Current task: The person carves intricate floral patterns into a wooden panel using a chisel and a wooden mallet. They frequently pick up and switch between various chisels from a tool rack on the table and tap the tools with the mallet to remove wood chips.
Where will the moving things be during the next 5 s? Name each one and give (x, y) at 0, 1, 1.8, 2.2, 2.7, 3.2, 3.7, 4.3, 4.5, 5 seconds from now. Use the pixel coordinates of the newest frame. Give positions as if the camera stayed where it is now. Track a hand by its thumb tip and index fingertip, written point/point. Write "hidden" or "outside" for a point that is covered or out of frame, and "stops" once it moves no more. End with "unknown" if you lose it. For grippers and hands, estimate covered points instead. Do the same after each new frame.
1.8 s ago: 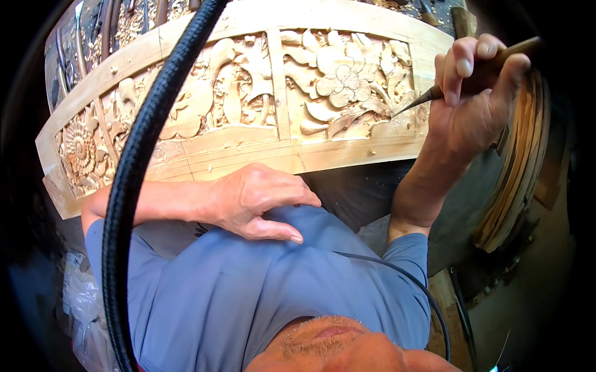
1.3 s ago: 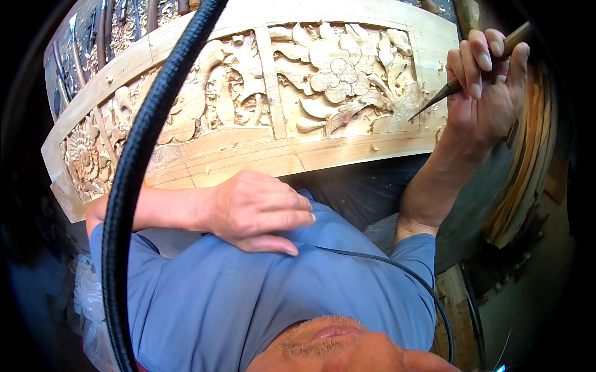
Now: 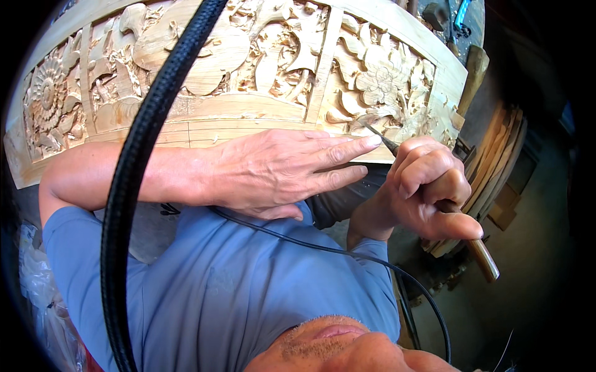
wooden-handled carving chisel: (433, 191) (438, 200) (425, 215) (420, 195) (417, 193) (427, 185) (410, 205) (406, 202) stops
left hand: (293, 210)/(361, 171) (308, 226)/(366, 181) (332, 216)/(399, 159) (334, 204)/(401, 146) (330, 197)/(393, 145) (334, 196)/(386, 135) (331, 197)/(388, 149) (329, 194)/(385, 148) stops
right hand: (481, 252)/(422, 198) (483, 255)/(440, 209) (466, 301)/(437, 242) (473, 282)/(436, 234) (472, 279)/(431, 230) (490, 241)/(439, 213) (453, 287)/(411, 237) unknown

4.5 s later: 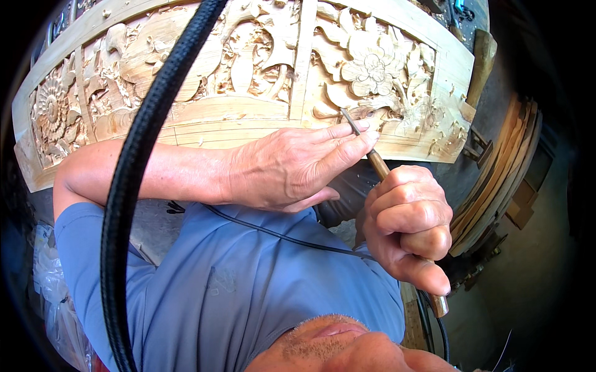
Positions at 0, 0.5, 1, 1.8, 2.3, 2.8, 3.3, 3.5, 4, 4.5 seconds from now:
wooden-handled carving chisel: (397, 198) (397, 198) (382, 204) (400, 202) (395, 196) (409, 195) (421, 232) (419, 220) (420, 204) (421, 187)
left hand: (323, 191)/(377, 138) (324, 191)/(376, 138) (325, 188)/(373, 140) (329, 188)/(375, 135) (326, 189)/(377, 137) (331, 183)/(375, 125) (332, 194)/(388, 156) (331, 200)/(388, 155) (333, 195)/(386, 138) (338, 186)/(384, 121)
right hand: (443, 302)/(401, 238) (441, 304)/(404, 238) (405, 314)/(380, 241) (451, 283)/(400, 230) (443, 296)/(397, 234) (466, 258)/(409, 211) (440, 328)/(426, 264) (453, 318)/(443, 260) (451, 324)/(447, 250) (463, 315)/(446, 227)

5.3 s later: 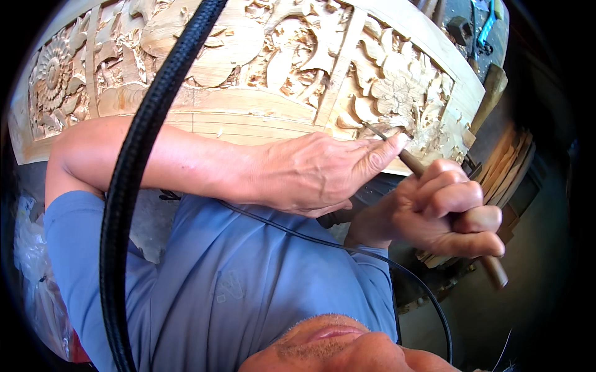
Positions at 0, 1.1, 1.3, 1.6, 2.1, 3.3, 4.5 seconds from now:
wooden-handled carving chisel: (438, 193) (417, 265) (470, 253) (461, 108) (452, 104) (496, 207) (383, 81)
wooden mallet: (490, 95) (490, 95) (490, 95) (490, 95) (490, 95) (490, 95) (493, 180)
left hand: (347, 202)/(408, 138) (339, 205)/(393, 192) (326, 196)/(359, 195) (309, 190)/(331, 194) (322, 189)/(342, 183) (384, 124)/(401, 118) (370, 140)/(386, 131)
right hand: (489, 267)/(453, 228) (437, 341)/(427, 296) (492, 247)/(475, 217) (453, 79)/(465, 82) (448, 84)/(459, 82) (519, 226)/(497, 166) (539, 201)/(535, 166)

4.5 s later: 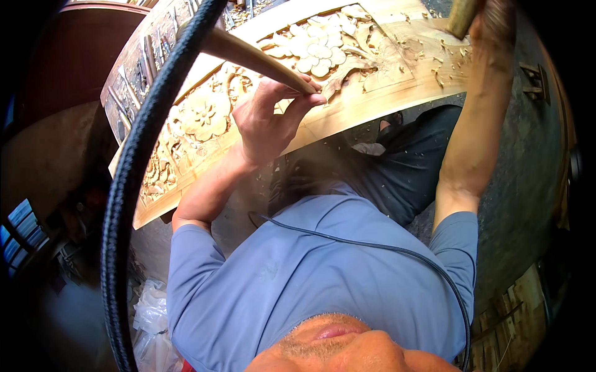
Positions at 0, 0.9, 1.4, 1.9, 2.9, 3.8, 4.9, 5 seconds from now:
wooden-handled carving chisel: (265, 65) (255, 76) (243, 88) (241, 87) (240, 83) (250, 74) (280, 64) (277, 65)
wooden mallet: (463, 16) (414, 40) (410, 46) (407, 51) (405, 54) outside (195, 49) (175, 6)
left hand: (320, 98)/(307, 82) (309, 93)/(314, 77) (313, 103)/(307, 91) (314, 104)/(309, 93) (309, 104)/(304, 89) (311, 97)/(311, 89) (315, 97)/(317, 88) (316, 97)/(318, 89)

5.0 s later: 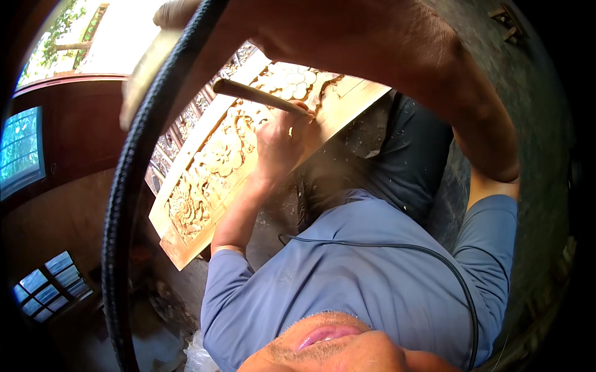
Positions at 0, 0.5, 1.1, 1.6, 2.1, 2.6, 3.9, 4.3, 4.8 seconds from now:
wooden-handled carving chisel: (264, 98) (224, 106) (237, 125) (246, 113) (250, 109) (272, 91) (229, 100) (239, 120) (243, 127)
wooden mallet: (168, 70) (252, 31) (322, 17) (284, 14) (239, 16) (185, 26) (303, 9) (356, 8) hidden
left hand: (304, 115)/(301, 107) (289, 99)/(277, 90) (304, 123)/(289, 110) (302, 120)/(294, 108) (302, 119)/(297, 108) (304, 116)/(301, 103) (283, 101)/(266, 90) (294, 116)/(280, 104) (303, 117)/(293, 107)
right hand: (242, 34)/(229, 32) outside (286, 12)/outside (283, 20)/outside (291, 26)/(283, 8) (274, 9)/outside outside (321, 1)/outside (311, 6)/outside

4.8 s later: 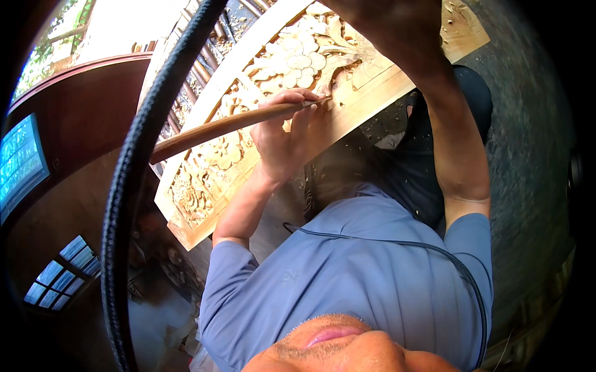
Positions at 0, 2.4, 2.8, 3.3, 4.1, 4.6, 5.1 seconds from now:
wooden-handled carving chisel: (237, 122) (235, 115) (236, 117) (240, 130) (252, 95) (250, 99) (306, 67)
wooden mallet: hidden hidden (357, 0) (283, 15) (130, 113) (86, 162) (79, 50)
left hand: (310, 107)/(297, 96) (311, 115)/(290, 110) (313, 114)/(291, 109) (315, 116)/(291, 107) (313, 107)/(293, 102) (311, 108)/(300, 105) (317, 103)/(312, 99)

